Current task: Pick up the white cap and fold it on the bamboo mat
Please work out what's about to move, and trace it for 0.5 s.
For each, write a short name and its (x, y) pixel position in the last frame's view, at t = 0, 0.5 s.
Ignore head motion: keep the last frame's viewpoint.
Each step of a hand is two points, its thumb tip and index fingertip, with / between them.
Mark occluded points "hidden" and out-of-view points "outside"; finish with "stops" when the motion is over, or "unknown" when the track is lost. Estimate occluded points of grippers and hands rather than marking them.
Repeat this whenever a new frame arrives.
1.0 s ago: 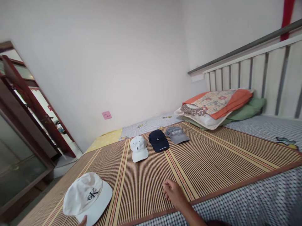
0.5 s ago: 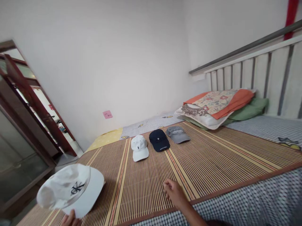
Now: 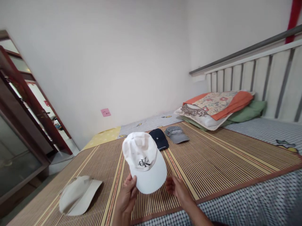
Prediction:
white cap with black CK logo: (144, 161) (157, 163)
left hand: (140, 173)/(140, 171) (148, 174)/(146, 174)
right hand: (170, 172)/(166, 180) (180, 157)/(164, 160)

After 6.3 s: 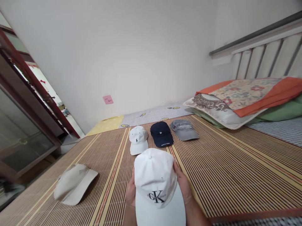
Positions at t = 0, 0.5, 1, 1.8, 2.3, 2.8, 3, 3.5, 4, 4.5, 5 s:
white cap with black CK logo: (157, 188) (161, 185) (158, 186) (156, 179) (158, 179) (157, 181) (153, 182) (151, 180) stops
left hand: (136, 168)/(153, 165) (141, 172)/(149, 169) (138, 173)/(139, 169) (140, 174)/(142, 177) (141, 177)/(144, 174) (147, 182)/(151, 178) (140, 178)/(145, 179) (134, 174)/(138, 170) (139, 177)/(144, 172) (143, 177)/(142, 180) (140, 179)/(143, 183)

